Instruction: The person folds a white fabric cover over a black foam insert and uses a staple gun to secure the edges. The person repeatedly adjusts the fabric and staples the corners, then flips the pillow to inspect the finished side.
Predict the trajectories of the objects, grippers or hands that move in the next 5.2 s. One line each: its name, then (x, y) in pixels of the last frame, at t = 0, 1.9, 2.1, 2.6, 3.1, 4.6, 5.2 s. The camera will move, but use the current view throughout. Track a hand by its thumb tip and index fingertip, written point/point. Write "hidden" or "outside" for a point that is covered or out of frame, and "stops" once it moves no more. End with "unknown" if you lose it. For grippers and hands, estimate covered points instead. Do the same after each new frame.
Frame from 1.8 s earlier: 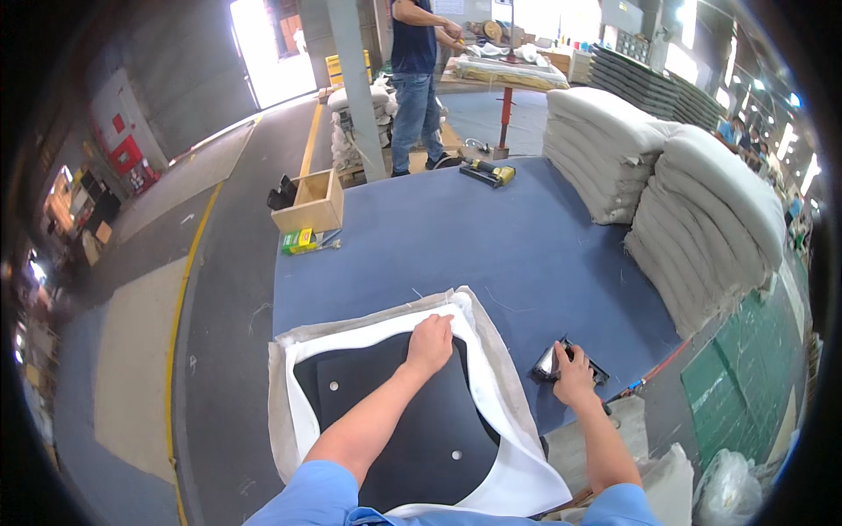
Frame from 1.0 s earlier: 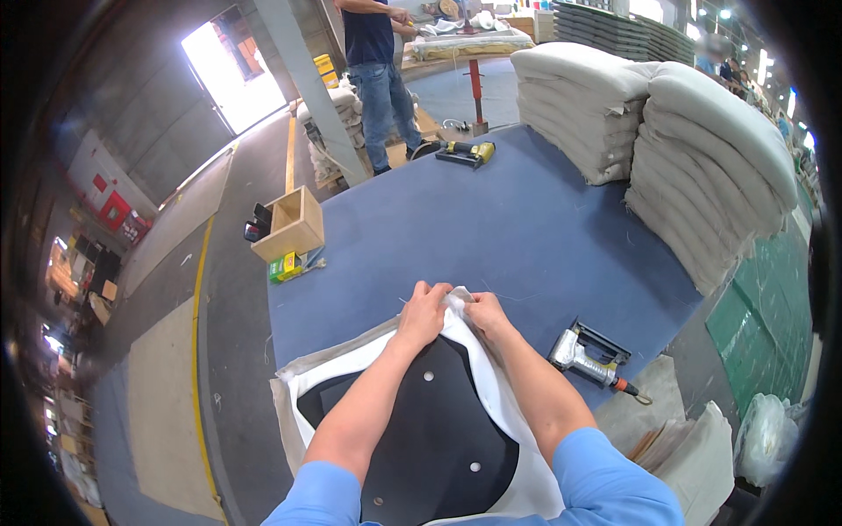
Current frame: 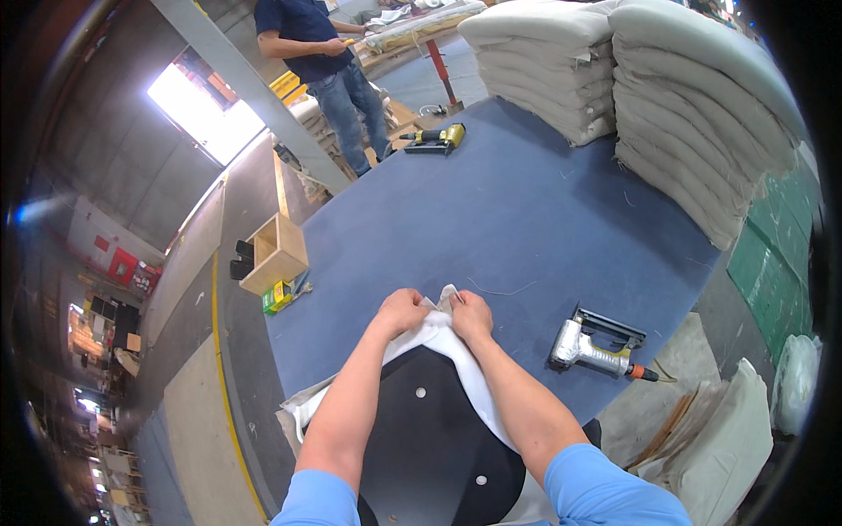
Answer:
right hand: (453, 293)/(454, 301) (440, 302)/(442, 301) (441, 302)/(443, 301) (442, 306)/(449, 307) (441, 311)/(446, 308) (444, 311)/(444, 306) (448, 327)/(443, 319)

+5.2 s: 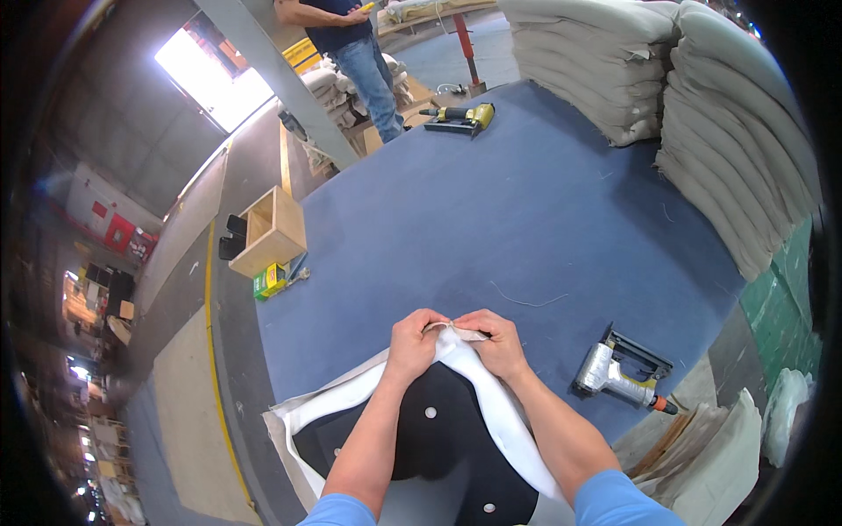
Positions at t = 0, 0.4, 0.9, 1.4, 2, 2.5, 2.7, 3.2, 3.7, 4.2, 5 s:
left hand: (438, 325)/(443, 321) (442, 326)/(447, 324) (445, 322)/(446, 319) (434, 331)/(447, 323) (435, 331)/(447, 325) (437, 330)/(446, 327) (434, 337)/(447, 330) (434, 339)/(447, 331) (442, 329)/(447, 328) (439, 333)/(447, 333) (455, 320)/(460, 326)
right hand: (463, 336)/(458, 326) (466, 338)/(462, 331) (467, 333)/(462, 326) (469, 340)/(463, 336) (471, 343)/(466, 339) (469, 344)/(461, 336) (466, 349)/(459, 340) (461, 357)/(461, 350) (464, 354)/(466, 347) (461, 356)/(460, 348) (450, 363)/(452, 357)

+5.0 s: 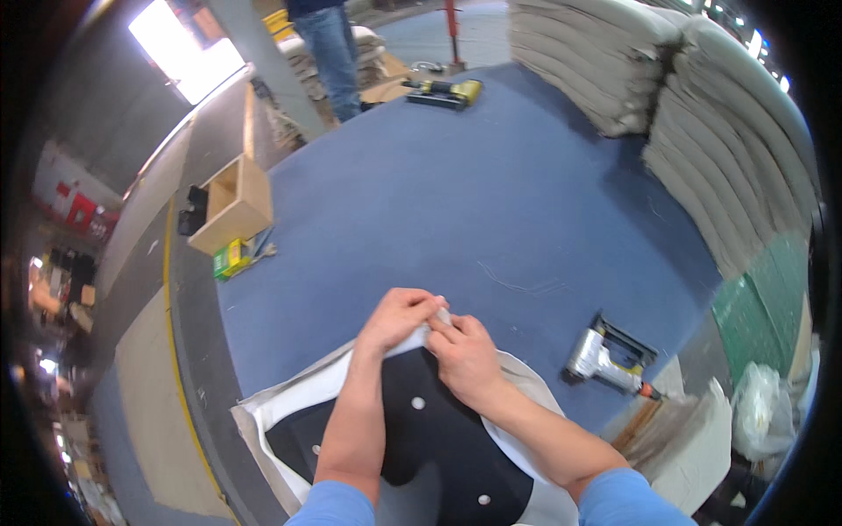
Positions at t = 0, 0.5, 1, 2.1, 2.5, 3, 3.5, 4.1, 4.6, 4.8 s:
black seat panel with white foam and fabric cover: (405, 460) (410, 460) (409, 461) (415, 462) (422, 456) (398, 476) (405, 448) (419, 470) (404, 480) (398, 484)
silver pneumatic staple gun: (609, 358) (606, 352) (590, 310) (464, 277) (582, 296) (588, 326) stops
left hand: (436, 303)/(440, 309) (444, 312)/(446, 309) (444, 315)/(446, 306) (451, 317)/(453, 300) (455, 314)/(457, 300) (323, 389)/(307, 368) outside/(347, 518) outside (269, 415)/(269, 407) (266, 402)/(278, 398)
right hand: (434, 349)/(436, 342) (590, 362)/(595, 348) (578, 340)/(571, 300) (483, 296)/(432, 294) (582, 311)/(546, 275) (589, 379)/(590, 359) (571, 422)/(582, 410) (613, 409)/(621, 406) (277, 390)/(275, 379) (258, 397)/(261, 387)

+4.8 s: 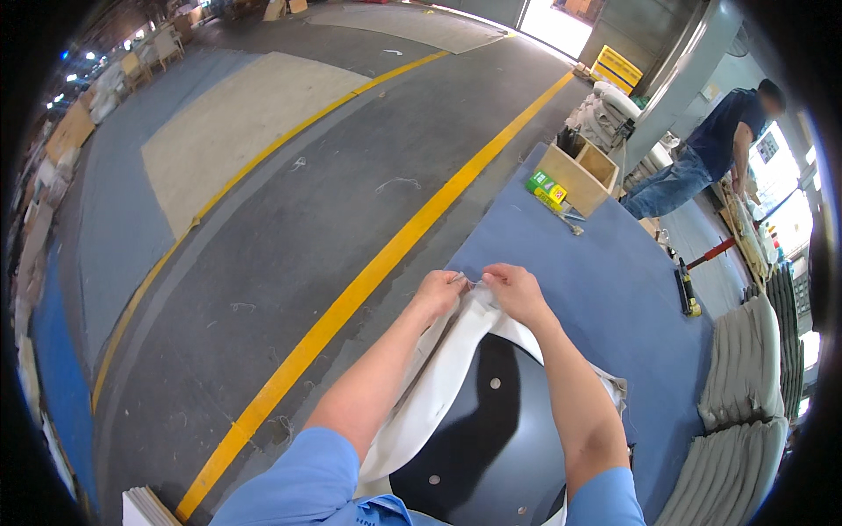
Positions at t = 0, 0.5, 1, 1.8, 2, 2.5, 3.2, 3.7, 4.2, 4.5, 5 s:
black seat panel with white foam and fabric cover: (500, 441) (501, 435) (502, 433) (499, 433) (500, 431) (500, 433) (497, 430) (497, 432) (495, 427) stops
left hand: (463, 280)/(466, 287) (460, 272)/(456, 281) (456, 265)/(459, 273) (461, 268)/(463, 276) (460, 266)/(464, 275) (457, 265)/(463, 273) (468, 289)/(464, 287) (457, 299)/(459, 295) (463, 308)/(465, 299) (460, 313)/(464, 302) (449, 325)/(462, 309)
right hand: (486, 277)/(486, 273) (475, 285)/(481, 286) (472, 290)/(474, 282) (474, 288)/(465, 289) (473, 284)/(470, 284) (471, 286)/(478, 276) (470, 287)/(473, 285) (476, 293)/(473, 289) (481, 300)/(476, 297) (483, 304)/(476, 299) (483, 308)/(477, 301)

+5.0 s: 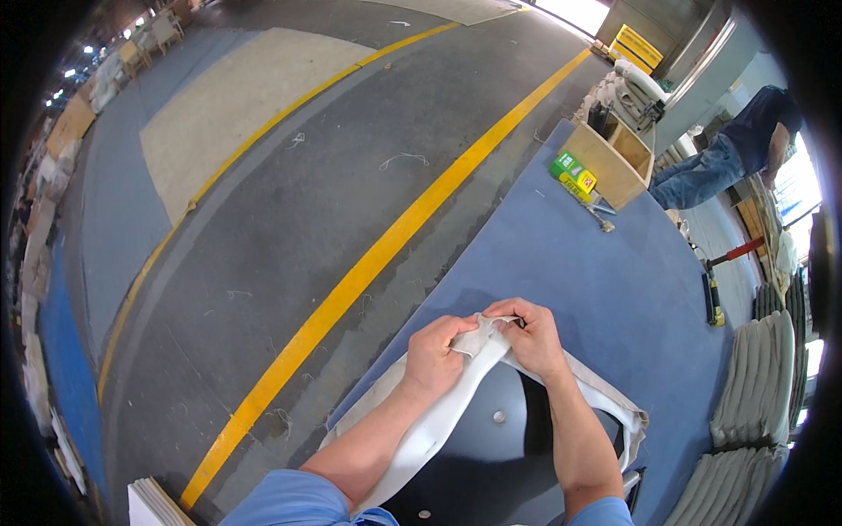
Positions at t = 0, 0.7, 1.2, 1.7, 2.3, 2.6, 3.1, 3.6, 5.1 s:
left hand: (456, 343)/(473, 326) (456, 340)/(470, 325) (462, 339)/(478, 319) (468, 339)/(480, 324) (473, 342)/(480, 325) (472, 344)/(478, 332) (461, 320)/(470, 326) (482, 310)/(489, 315) (486, 311)/(484, 306)
right hand: (498, 324)/(491, 316) (496, 335)/(491, 324) (497, 333)/(493, 323) (495, 329)/(495, 323) (494, 322)/(490, 318) (491, 330)/(488, 327) (487, 344)/(485, 336) (484, 344)/(487, 337) (614, 500)/(624, 498)

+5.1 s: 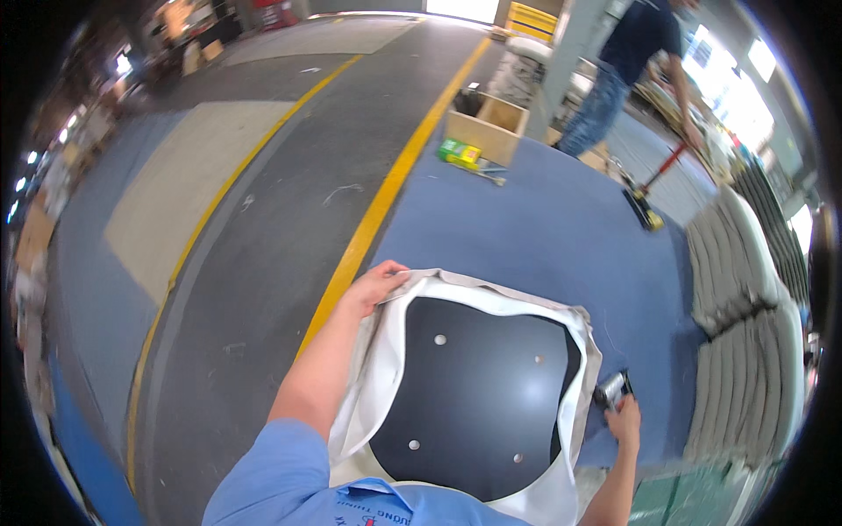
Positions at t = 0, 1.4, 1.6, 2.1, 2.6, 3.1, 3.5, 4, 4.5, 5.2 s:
black seat panel with white foam and fabric cover: (474, 397) (483, 389) (487, 391) (478, 392) (473, 386) (450, 381) (474, 390) (475, 394) (474, 404) (469, 400)
silver pneumatic staple gun: (614, 394) (417, 279) (420, 282) (454, 296) (631, 404) (621, 433) stops
left hand: (407, 273)/(408, 272) (420, 276)/(414, 267) (422, 279)/(417, 267) (416, 279)/(409, 265) (345, 412)/(343, 398) (308, 463)/(313, 453) (314, 453)/(327, 438) (302, 455)/(312, 449) (364, 322)/(360, 300) (426, 263)/(429, 255)
right hand: (613, 404)/(623, 399) (412, 275)/(418, 269) (413, 282)/(417, 269) (446, 300)/(447, 261) (623, 406)/(644, 377) (569, 458)/(576, 454) (562, 471)/(558, 464) (575, 483)/(574, 477) (576, 394)/(585, 373) (523, 293)/(518, 285)

